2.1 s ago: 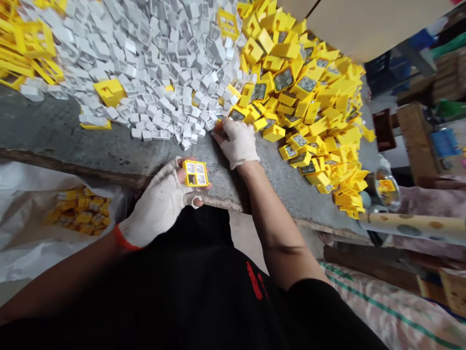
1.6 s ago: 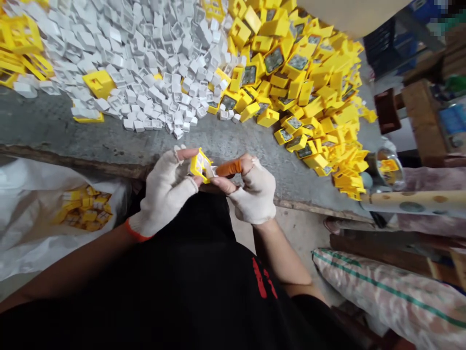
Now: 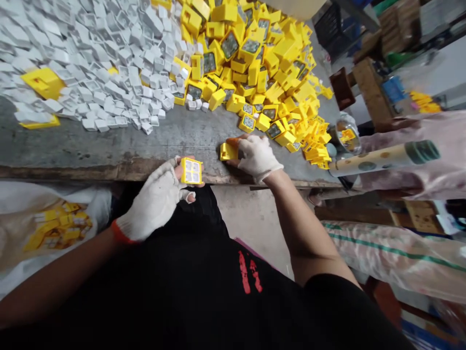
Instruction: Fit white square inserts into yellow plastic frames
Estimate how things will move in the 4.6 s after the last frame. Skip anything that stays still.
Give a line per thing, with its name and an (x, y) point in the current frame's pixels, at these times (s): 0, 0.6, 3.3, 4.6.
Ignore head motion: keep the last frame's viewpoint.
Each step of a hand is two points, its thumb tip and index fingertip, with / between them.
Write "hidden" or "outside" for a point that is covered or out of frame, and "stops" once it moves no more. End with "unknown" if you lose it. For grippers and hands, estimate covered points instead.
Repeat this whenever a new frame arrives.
yellow four-slot frame: hidden hidden (251, 143) (171, 162)
yellow box housing: (229, 152) (206, 174) hidden hidden
left hand: (189, 162)/(189, 163) (197, 171)/(197, 161) (219, 163)/(221, 165) (171, 156)/(169, 150)
right hand: (226, 163)/(225, 143) (201, 191)/(199, 163) (251, 128)/(246, 129) (182, 176)/(176, 176)

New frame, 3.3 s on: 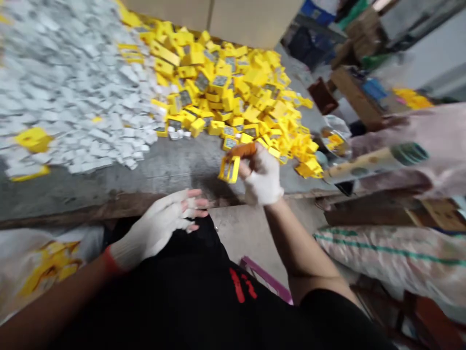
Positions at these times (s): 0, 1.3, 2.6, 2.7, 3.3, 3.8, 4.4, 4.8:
yellow four-slot frame: (229, 168) (149, 201) (149, 203) (150, 204) (150, 202) (132, 211) (162, 201) (157, 203)
white square insert: hidden hidden (154, 208) (154, 208) (155, 208) (138, 216) (167, 207) (161, 207)
white square insert: hidden hidden hidden (168, 167) (160, 185) (128, 205) (159, 196) (153, 197)
left hand: (195, 197)/(201, 194) (146, 197)/(147, 188) (136, 198)/(146, 194) (137, 199)/(147, 195) (140, 194)/(150, 196) (121, 201)/(130, 204) (160, 195)/(165, 196) (153, 198)/(157, 195)
right hand: (226, 156)/(223, 156) (164, 211)/(158, 211) (175, 169)/(163, 166) (178, 168)/(164, 159) (157, 189)/(157, 185) (134, 174)/(117, 161) (221, 167)/(218, 165) (175, 158)/(178, 157)

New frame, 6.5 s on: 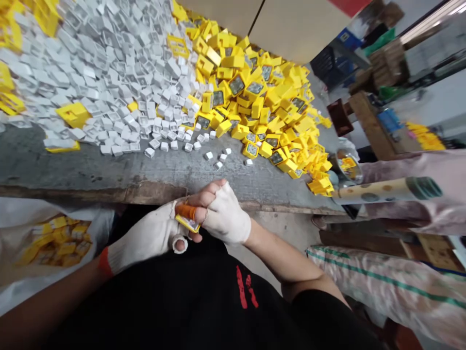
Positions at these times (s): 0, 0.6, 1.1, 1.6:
yellow four-slot frame: (187, 223) (184, 196) (201, 200) (200, 205)
yellow box housing: hidden (226, 129) (236, 184) (215, 204)
white square insert: (179, 204) (188, 203) (204, 205) hidden
white square insert: (170, 191) (180, 190) (197, 194) hidden
white square insert: (180, 194) (189, 193) (205, 195) hidden
white square insert: (179, 182) (178, 200) (196, 204) hidden
left hand: (186, 209)/(198, 207) (182, 186)/(187, 187) (201, 192)/(200, 186) (205, 202)/(208, 191)
right hand: (182, 222)/(168, 212) (229, 133)/(224, 124) (237, 192)/(234, 174) (213, 222)/(209, 189)

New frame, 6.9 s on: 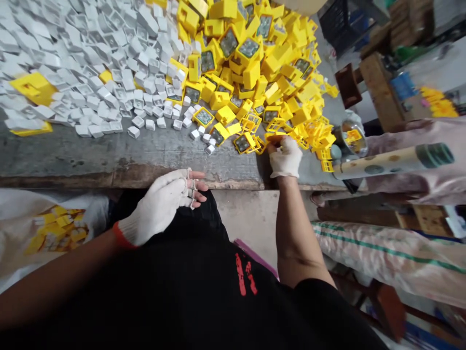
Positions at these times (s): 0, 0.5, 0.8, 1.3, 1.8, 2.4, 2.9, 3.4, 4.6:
yellow four-slot frame: (275, 139) (180, 218) (177, 239) (167, 235) (183, 180) (194, 184) (185, 183) (183, 188) (161, 182)
white square insert: (210, 150) (210, 150) (210, 150) (213, 156) (212, 177) (198, 187) (190, 188) (187, 193) (165, 187)
white square insert: hidden hidden hidden hidden (208, 146) (208, 146) (208, 146) (199, 163) (150, 189)
left hand: (196, 182)/(203, 178) (185, 188)/(195, 184) (187, 222)/(194, 227) (165, 239)/(183, 227) (174, 171)/(183, 166) (185, 177)/(190, 171) (177, 173)/(184, 170) (174, 178)/(183, 176) (148, 173)/(153, 172)
right hand: (269, 144)/(267, 142) (187, 203)/(184, 212) (218, 166)/(216, 163) (206, 159)/(208, 147) (210, 183)/(214, 169) (200, 195)/(196, 189) (206, 171)/(197, 164) (201, 159)/(199, 159) (183, 146)/(178, 140)

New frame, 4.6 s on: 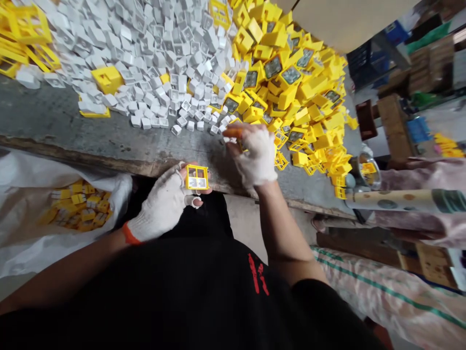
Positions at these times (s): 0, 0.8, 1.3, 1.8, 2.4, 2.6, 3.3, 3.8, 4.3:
yellow four-slot frame: (197, 177) (194, 180) (182, 173) (212, 186) (211, 188) (212, 187) (211, 191) (214, 183) (217, 188)
yellow box housing: hidden hidden hidden (272, 151) (272, 151) (272, 151) (272, 151) (235, 184) (235, 191)
white square insert: (201, 183) (199, 184) (187, 178) (201, 186) (217, 194) (218, 193) (214, 197) hidden hidden
white square insert: (192, 182) (191, 184) (178, 179) (195, 186) (213, 194) (213, 194) (210, 197) hidden hidden
white square insert: (229, 139) (190, 174) (178, 168) (192, 175) (207, 182) (208, 181) (209, 185) hidden hidden
white square insert: hidden hidden (205, 143) (208, 180) (214, 182) (216, 182) (215, 187) hidden hidden
left hand: (188, 167)/(191, 167) (187, 167)/(191, 170) (176, 161)/(177, 165) (211, 177)/(208, 174) (206, 177)/(213, 180) (207, 176)/(209, 179) (211, 180)/(204, 177) (217, 173)/(219, 167) (225, 182)/(226, 178)
right hand: (218, 148)/(213, 142) (206, 157)/(198, 150) (203, 144)/(199, 142) (207, 184)/(202, 175) (228, 199)/(204, 183) (248, 159)/(240, 140) (250, 154)/(243, 142) (227, 196)/(221, 165) (231, 203)/(222, 173)

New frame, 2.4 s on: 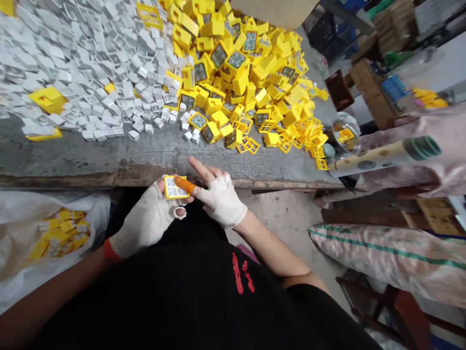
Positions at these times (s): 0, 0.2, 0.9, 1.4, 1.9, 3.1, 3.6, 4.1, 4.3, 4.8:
yellow four-slot frame: hidden hidden hidden hidden hidden hidden (254, 142) (253, 143) (235, 152) (151, 170)
yellow box housing: (234, 139) (234, 139) (234, 139) (186, 177) (187, 184) (150, 212) hidden hidden hidden hidden
left hand: (169, 177)/(176, 178) (167, 175)/(172, 178) (166, 178)/(164, 177) (176, 171)/(180, 165) (183, 178)/(188, 174) (163, 172)/(179, 154) unknown
right hand: (202, 194)/(173, 184) (214, 151)/(203, 134) (216, 146)/(209, 135) (188, 191)/(180, 162) (194, 197)/(183, 169) (145, 198)/(151, 149) (157, 182)/(157, 170) (241, 148)/(250, 133) (225, 165)/(233, 140) (203, 147)/(204, 139)

